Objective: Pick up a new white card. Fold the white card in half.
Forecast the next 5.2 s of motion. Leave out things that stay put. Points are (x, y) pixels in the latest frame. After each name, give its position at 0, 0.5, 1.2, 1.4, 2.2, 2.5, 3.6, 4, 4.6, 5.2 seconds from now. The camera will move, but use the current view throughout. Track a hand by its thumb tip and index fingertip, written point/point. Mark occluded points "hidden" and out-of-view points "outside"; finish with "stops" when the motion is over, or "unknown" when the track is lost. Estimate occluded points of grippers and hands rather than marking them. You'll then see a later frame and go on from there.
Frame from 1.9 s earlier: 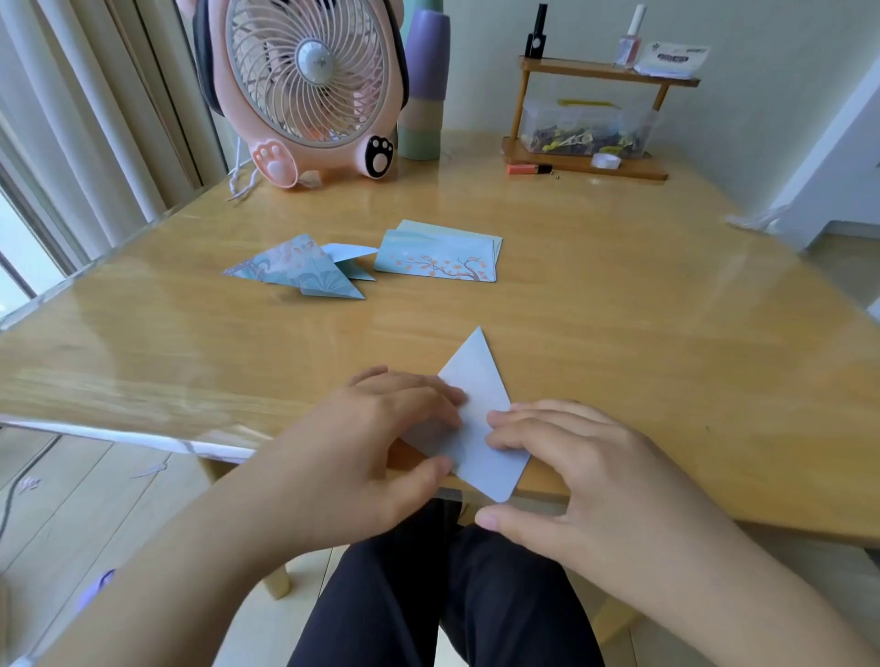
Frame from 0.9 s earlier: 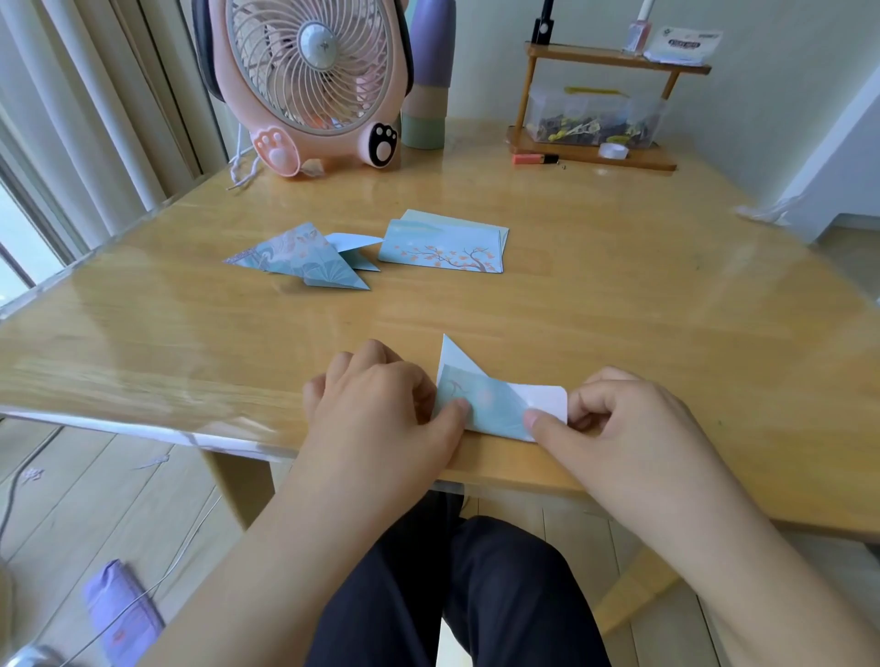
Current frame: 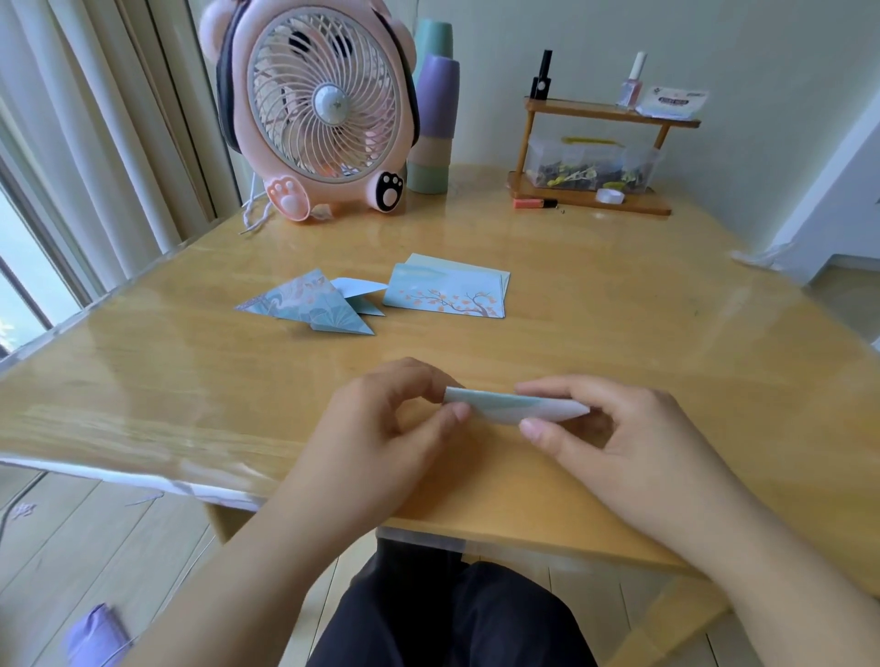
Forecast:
folded white and pale blue card: (509, 406) (495, 384) (508, 419) (502, 426) (504, 418) (485, 346) (501, 342) (501, 340) (488, 328) (516, 326)
left hand: (472, 401)/(466, 410) (470, 376)/(444, 410) (518, 405)/(518, 362) (531, 392)/(540, 352) (490, 441)/(502, 419) (480, 372)/(397, 272) (499, 374)/(498, 337) (512, 379)/(512, 346) (500, 372)/(501, 341) (468, 345)/(430, 283)
right hand: (513, 426)/(506, 388) (544, 338)/(526, 342) (535, 343)/(529, 339) (531, 360)/(519, 351) (512, 418)/(514, 384) (538, 356)/(553, 313) (538, 343)/(522, 361) (535, 342)/(531, 363) (538, 351)/(539, 368) (550, 347)/(573, 372)

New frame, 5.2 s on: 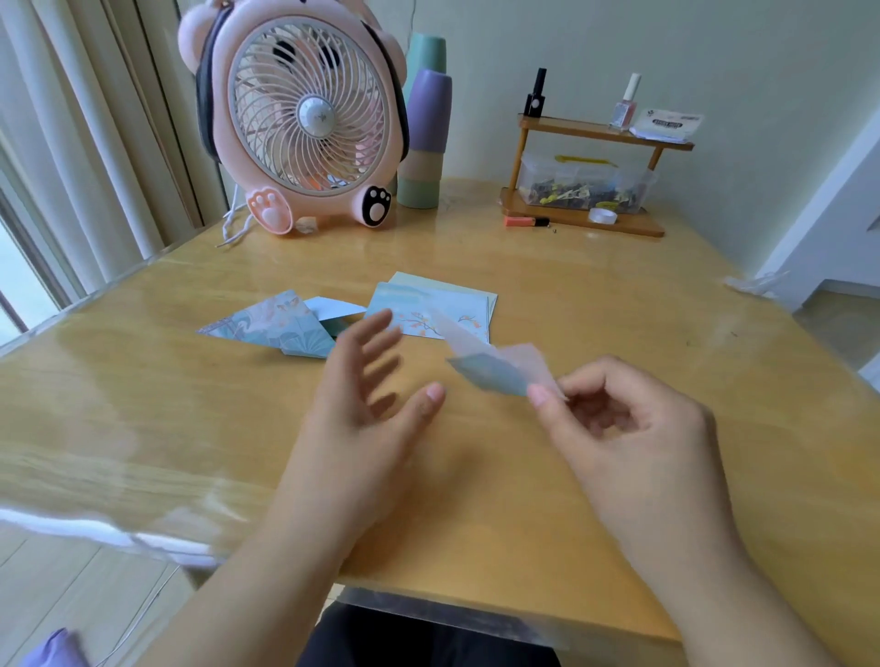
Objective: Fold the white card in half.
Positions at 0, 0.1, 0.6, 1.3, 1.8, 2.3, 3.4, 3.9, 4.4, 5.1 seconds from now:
folded white and pale blue card: (495, 364) (491, 397) (460, 462) (469, 472) (461, 496) (469, 491) (477, 493) (476, 490) (473, 495) (473, 508)
left hand: (443, 382)/(405, 314) (426, 413)/(435, 351) (408, 560)/(445, 540) (446, 597)/(445, 559) (443, 590)/(448, 536) (440, 585)/(450, 540) (432, 584)/(422, 561) (435, 587)/(444, 543) (423, 581)/(423, 563) (423, 583)/(438, 552)
right hand: (531, 389)/(554, 417) (529, 423)/(540, 449) (523, 516)/(472, 517) (485, 531)/(463, 532) (448, 483)/(449, 485) (433, 452)/(458, 455) (447, 515)/(452, 509) (442, 524)/(456, 519) (443, 540)/(443, 530) (511, 551)/(468, 537)

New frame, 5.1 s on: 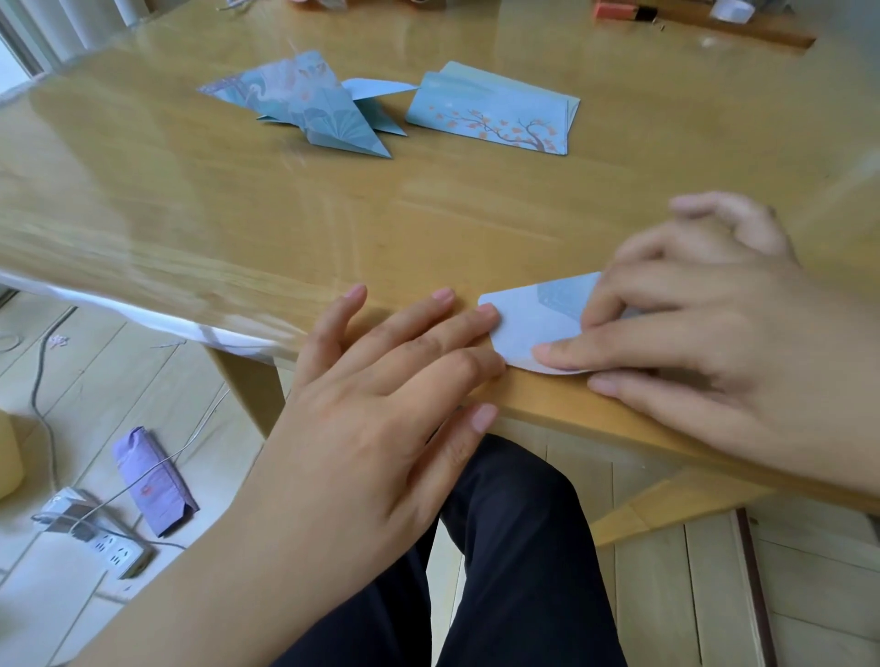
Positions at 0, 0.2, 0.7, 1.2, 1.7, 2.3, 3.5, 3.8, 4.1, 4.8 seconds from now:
folded white and pale blue card: (547, 319) (558, 319) (614, 298) (579, 283) (577, 283) (570, 264) (579, 293) (570, 283) (543, 308) (528, 260)
left hand: (483, 387)/(498, 365) (503, 388)/(502, 377) (531, 346)/(519, 368) (503, 340)/(490, 366) (486, 371)/(515, 366) (484, 390)/(510, 369) (550, 351)/(509, 354) (530, 338)/(512, 324) (467, 339)/(504, 336) (449, 334)/(501, 293)
right hand: (589, 368)/(532, 355) (614, 375)/(540, 363) (642, 343)/(632, 226) (570, 315)/(625, 194) (572, 314)/(617, 189) (526, 348)/(516, 355) (641, 347)/(584, 312) (622, 304)/(569, 300) (582, 290)/(473, 238) (593, 279)/(581, 291)

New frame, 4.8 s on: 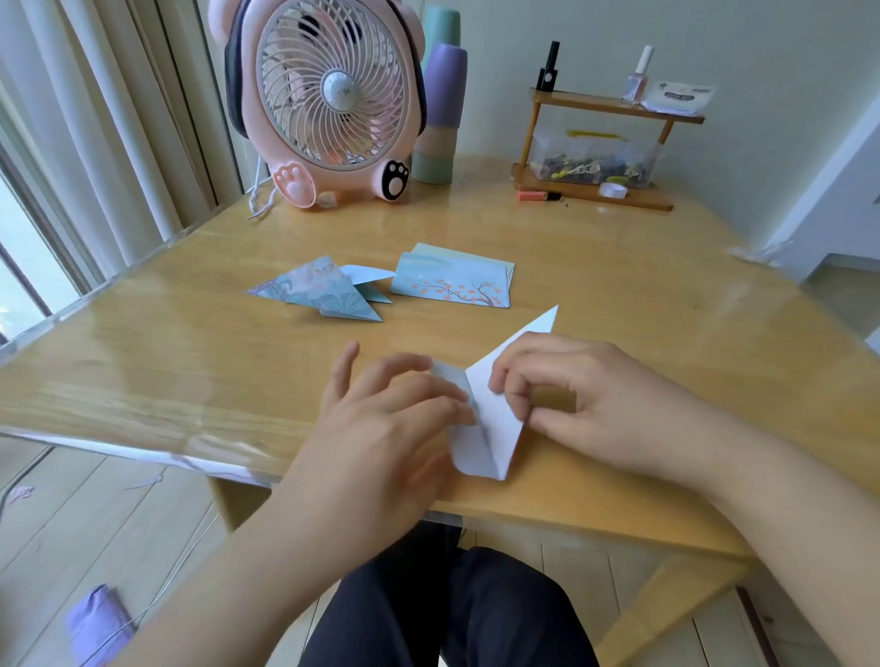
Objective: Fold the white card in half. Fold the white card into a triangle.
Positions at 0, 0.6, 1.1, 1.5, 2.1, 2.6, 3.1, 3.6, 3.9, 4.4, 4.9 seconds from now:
folded white and pale blue card: (488, 399) (496, 409) (505, 412) (491, 404) (508, 275) (459, 268) (475, 321) (476, 334) stops
left hand: (438, 458)/(473, 424) (500, 471)/(499, 486) (502, 453)/(474, 477) (501, 450)/(470, 469) (530, 327)/(457, 260) (502, 316)/(493, 281) (514, 327)/(507, 316) (533, 359)/(536, 324) (523, 354)/(523, 318) (511, 347)/(522, 323) (517, 354)/(525, 328)
right hand: (535, 407)/(525, 420) (518, 484)/(504, 472) (528, 475)/(533, 486) (508, 450)/(527, 460) (521, 322)/(522, 315) (510, 327)/(504, 342) (529, 339)/(538, 362) (530, 329)/(540, 352) (519, 350)/(518, 363) (529, 350)/(546, 373) (541, 334)/(548, 357)

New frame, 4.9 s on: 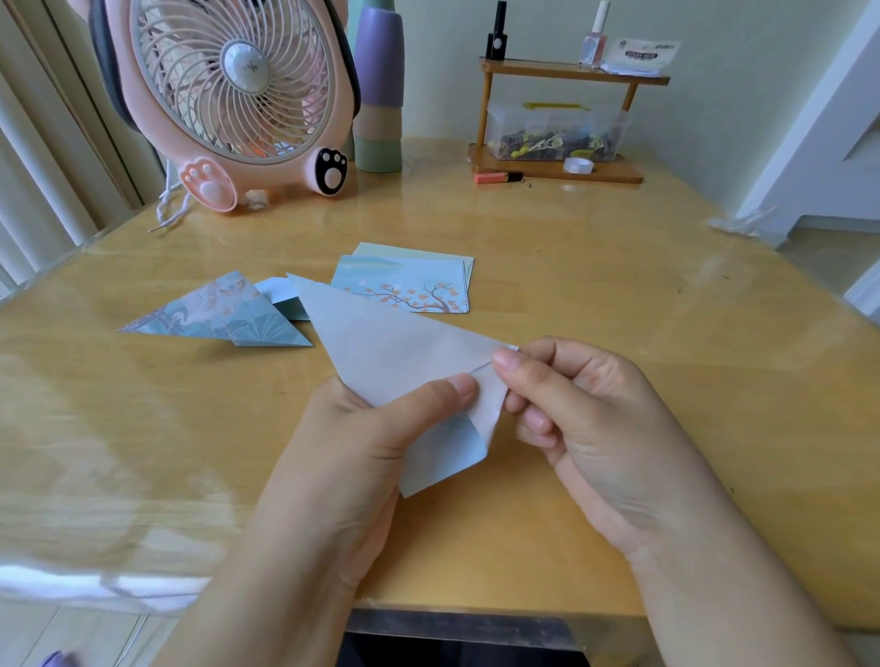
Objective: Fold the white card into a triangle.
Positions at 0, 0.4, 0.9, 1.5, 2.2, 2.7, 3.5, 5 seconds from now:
folded white and pale blue card: (410, 369) (411, 371) (404, 361) (407, 365) (407, 368) (406, 367) (409, 366) (429, 440)
left hand: (468, 389)/(479, 348) (470, 395)/(480, 353) (467, 382)/(470, 341) (459, 375)/(472, 341) (464, 384)/(480, 349) (463, 390)/(480, 353) (458, 378)/(475, 347) (453, 521)/(455, 491)
right hand: (495, 362)/(507, 393) (492, 359)/(525, 389) (467, 387)/(480, 420) (470, 389)/(509, 428) (489, 365)/(503, 400) (487, 354)/(518, 393) (483, 378)/(509, 422) (473, 484)/(496, 514)

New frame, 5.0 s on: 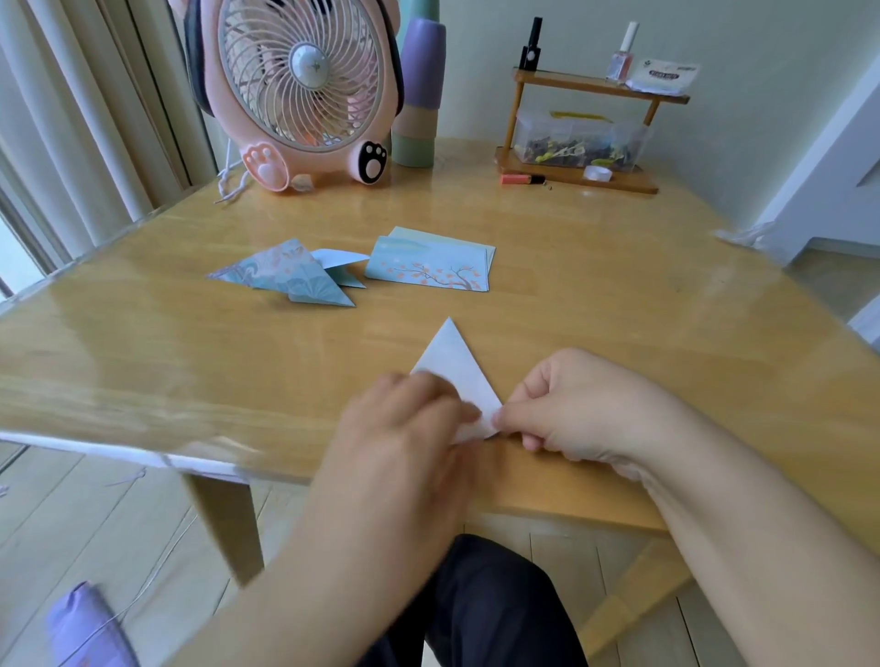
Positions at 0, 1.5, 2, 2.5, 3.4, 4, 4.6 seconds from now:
folded white and pale blue card: (454, 378) (443, 389) (442, 392) (445, 390) (455, 383) (457, 383) (466, 400)
left hand: (470, 434)/(472, 416) (447, 474)/(446, 449) (430, 479)/(440, 454) (439, 459)/(432, 466) (435, 373)/(441, 379) (426, 365)/(435, 381) (467, 381)/(492, 376)
right hand: (485, 421)/(502, 444) (455, 438)/(488, 438) (499, 431)/(502, 436) (489, 438)/(492, 430) (494, 398)/(507, 407) (510, 407)/(525, 429) (495, 392)/(498, 399)

